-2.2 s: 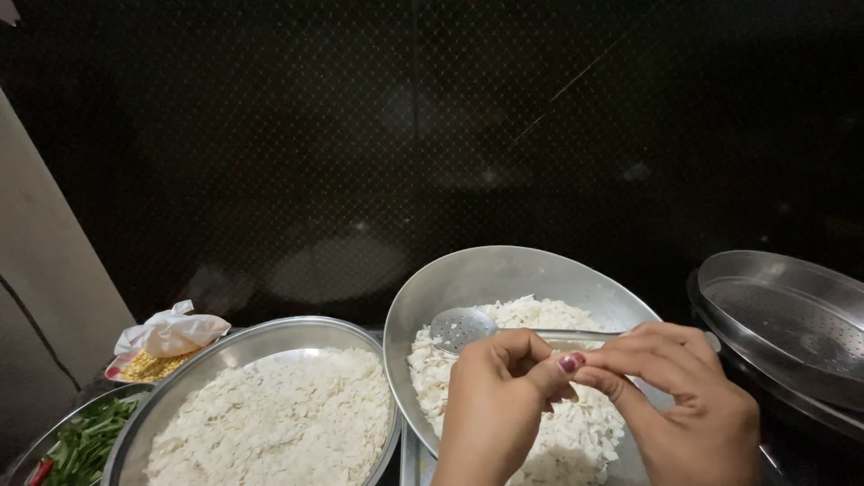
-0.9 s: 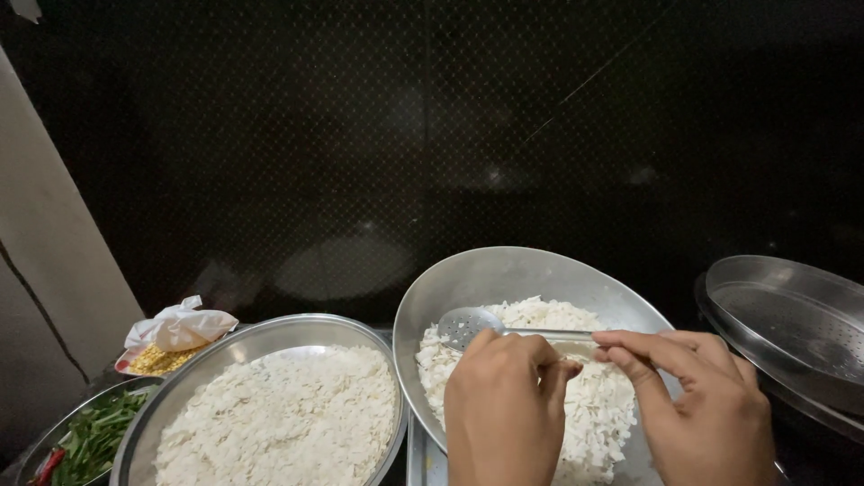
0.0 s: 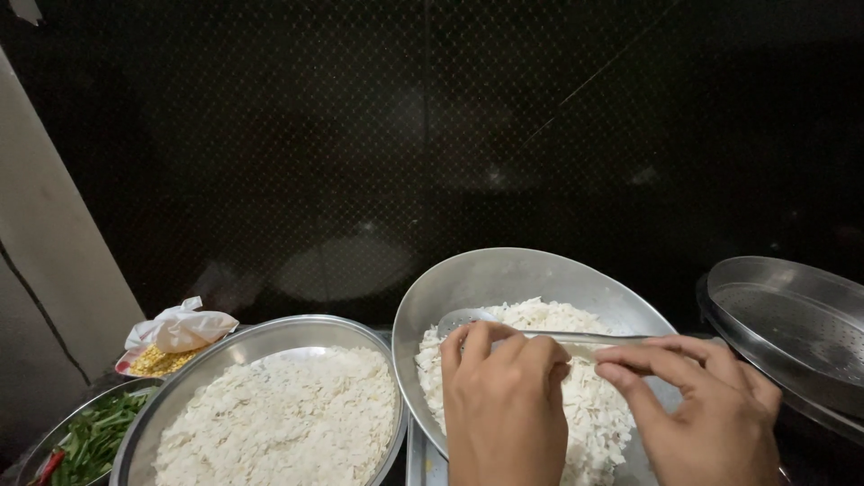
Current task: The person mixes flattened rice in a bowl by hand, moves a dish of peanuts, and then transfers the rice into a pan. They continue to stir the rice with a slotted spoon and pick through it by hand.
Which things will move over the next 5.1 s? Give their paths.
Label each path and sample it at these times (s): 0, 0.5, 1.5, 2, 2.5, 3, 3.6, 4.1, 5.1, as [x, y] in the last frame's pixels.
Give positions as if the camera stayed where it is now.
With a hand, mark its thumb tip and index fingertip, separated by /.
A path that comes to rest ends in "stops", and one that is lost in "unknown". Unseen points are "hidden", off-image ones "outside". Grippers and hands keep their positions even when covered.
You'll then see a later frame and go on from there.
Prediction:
steel slotted spoon: [564, 336] [564, 336] [564, 336] [564, 336] [564, 336] [564, 336] [564, 336] [564, 336] [614, 306]
left hand: [562, 359]/[556, 364] [609, 375]/[646, 296] [651, 406]/[641, 357] [647, 408]/[651, 368] [651, 409]/[652, 363] [648, 380]/[659, 315] [674, 358]/[696, 278] [716, 366]/[744, 275] [573, 306]/[518, 233]
right hand: [604, 379]/[611, 375] [600, 372]/[588, 340] [573, 403]/[573, 378] [586, 407]/[584, 367] [585, 410]/[586, 369] [581, 359]/[601, 370] [627, 368]/[633, 352] [680, 367]/[678, 351] [612, 321]/[590, 307]

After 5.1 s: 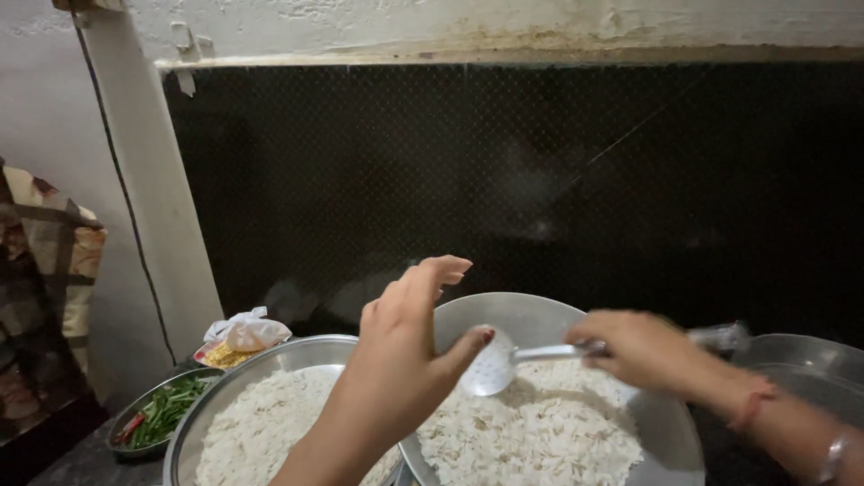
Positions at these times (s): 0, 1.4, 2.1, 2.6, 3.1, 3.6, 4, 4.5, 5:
steel slotted spoon: [567, 351] [656, 323] [573, 383] [589, 380] [614, 338] [634, 326] [569, 417] [578, 348] [665, 354]
left hand: [492, 337]/[462, 273] [457, 308]/[437, 288] [449, 312]/[435, 303] [442, 321]/[435, 309] [454, 319]/[441, 313] [456, 325]/[446, 319] stops
right hand: [584, 371]/[569, 355] [687, 326]/[666, 316] [604, 380]/[609, 397] [631, 371]/[621, 370] [642, 343]/[617, 329] [671, 329]/[644, 312] [594, 420]/[583, 422] [625, 358]/[615, 357] [705, 350]/[679, 341]

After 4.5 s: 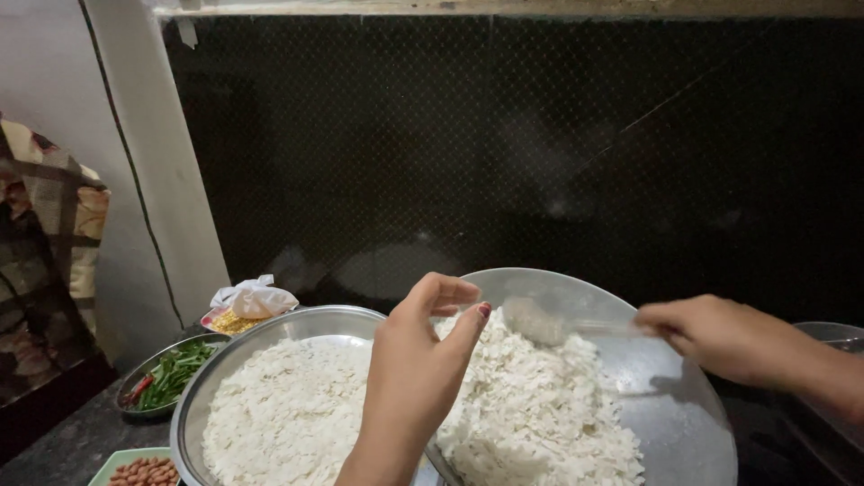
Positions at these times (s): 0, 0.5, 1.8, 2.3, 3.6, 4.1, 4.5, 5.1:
steel slotted spoon: [610, 328] [709, 337] [659, 278] [607, 306] [672, 308] [632, 392] [627, 333] [576, 425]
left hand: [482, 308]/[473, 297] [484, 305]/[477, 297] [480, 310]/[473, 299] [471, 316]/[463, 312] [478, 310]/[479, 305] [479, 315]/[483, 316] [471, 315]/[471, 316] [484, 295]/[458, 271]
right hand: [659, 340]/[647, 338] [753, 333]/[722, 323] [691, 292]/[684, 271] [646, 300]/[618, 299] [721, 304]/[728, 312] [672, 405]/[659, 402] [663, 341]/[658, 349] [663, 425]/[580, 407]

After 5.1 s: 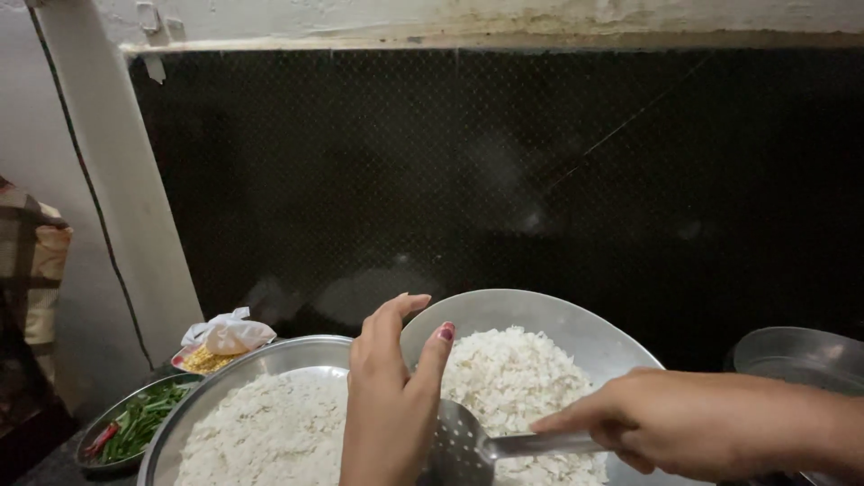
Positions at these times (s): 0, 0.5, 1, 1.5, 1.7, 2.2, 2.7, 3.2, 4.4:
steel slotted spoon: [548, 444] [574, 423] [571, 335] [622, 366] [571, 408] [593, 336] [622, 307] [557, 380] [559, 364]
left hand: [447, 321]/[422, 297] [440, 329]/[425, 309] [439, 326]/[419, 306] [436, 329]/[421, 309] [436, 329]/[420, 306] [438, 326]/[423, 304] [439, 328]/[425, 307] [433, 330]/[419, 307] [433, 333]/[421, 311]
right hand: [630, 439]/[552, 425] [647, 429]/[624, 428] [637, 331]/[592, 322] [663, 365]/[618, 354] [598, 416]/[581, 411] [630, 335]/[616, 336] [656, 307]/[623, 292] [588, 379]/[579, 387] [608, 376]/[600, 382]

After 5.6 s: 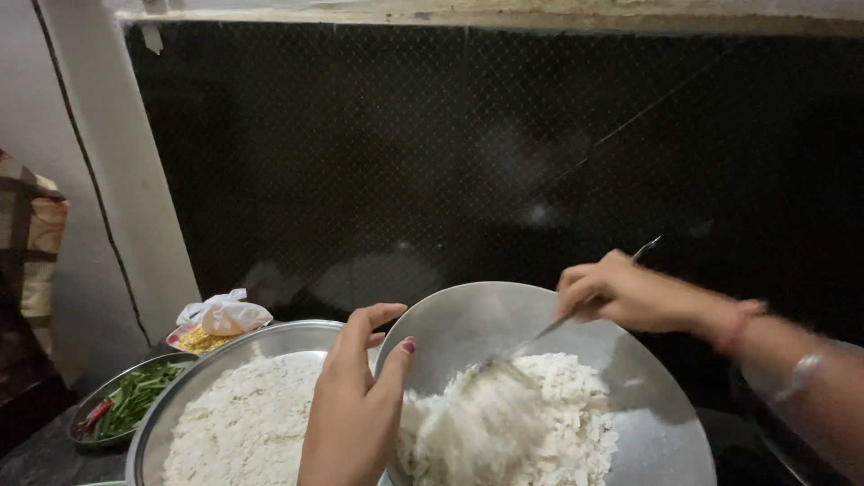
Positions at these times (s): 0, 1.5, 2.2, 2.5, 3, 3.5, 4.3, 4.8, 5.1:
steel slotted spoon: [556, 324] [560, 400] [688, 358] [576, 413] [553, 402] [586, 448] [635, 349] [568, 392] [598, 338]
left hand: [409, 343]/[397, 315] [422, 341]/[413, 314] [435, 334]/[420, 309] [436, 329]/[420, 306] [429, 329]/[420, 301] [416, 334]/[407, 305] [415, 334]/[404, 312] [413, 329]/[400, 310] [414, 330]/[408, 313]
right hand: [575, 318]/[551, 322] [586, 398]/[572, 399] [738, 351]/[706, 342] [600, 421]/[584, 410] [641, 408]/[566, 379] [698, 480]/[616, 440] [716, 349]/[649, 327] [611, 401]/[590, 399] [634, 383]/[621, 343]

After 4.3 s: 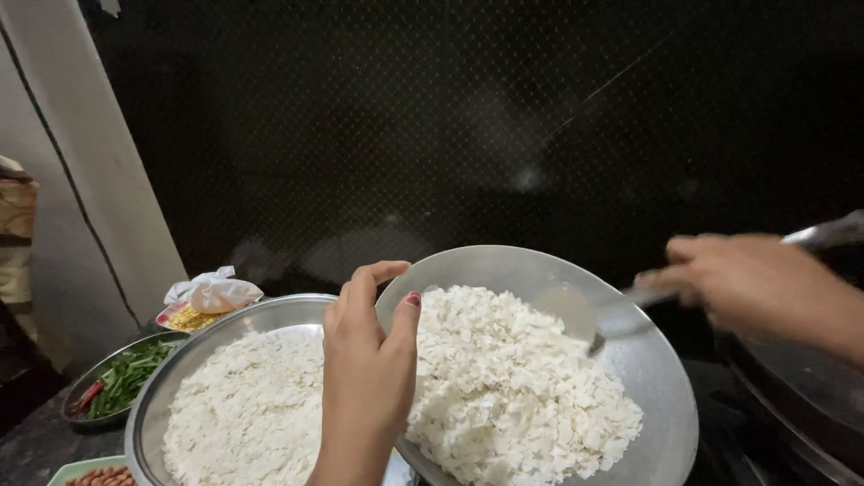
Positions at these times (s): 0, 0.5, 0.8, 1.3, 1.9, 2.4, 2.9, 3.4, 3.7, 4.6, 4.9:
steel slotted spoon: [637, 300] [571, 345] [600, 292] [583, 319] [573, 325] [632, 388] stops
left hand: [417, 292]/[404, 272] [414, 288]/[399, 271] [415, 289]/[408, 274] [422, 289]/[415, 272] [458, 294]/[437, 277] [468, 303]/[451, 286] [548, 336]/[550, 345] [555, 353]/[554, 365] [564, 342]/[559, 365] [559, 339]/[562, 349] [563, 341]/[561, 359]
right hand: [715, 300]/[648, 282] [611, 356]/[590, 356] [634, 338]/[620, 300] [616, 368]/[594, 330] [594, 342]/[573, 328] [556, 392]/[556, 392] [552, 355]/[558, 337] [562, 379]/[557, 363] [558, 363]/[563, 358] [556, 353]/[561, 348] [570, 353]/[568, 342]

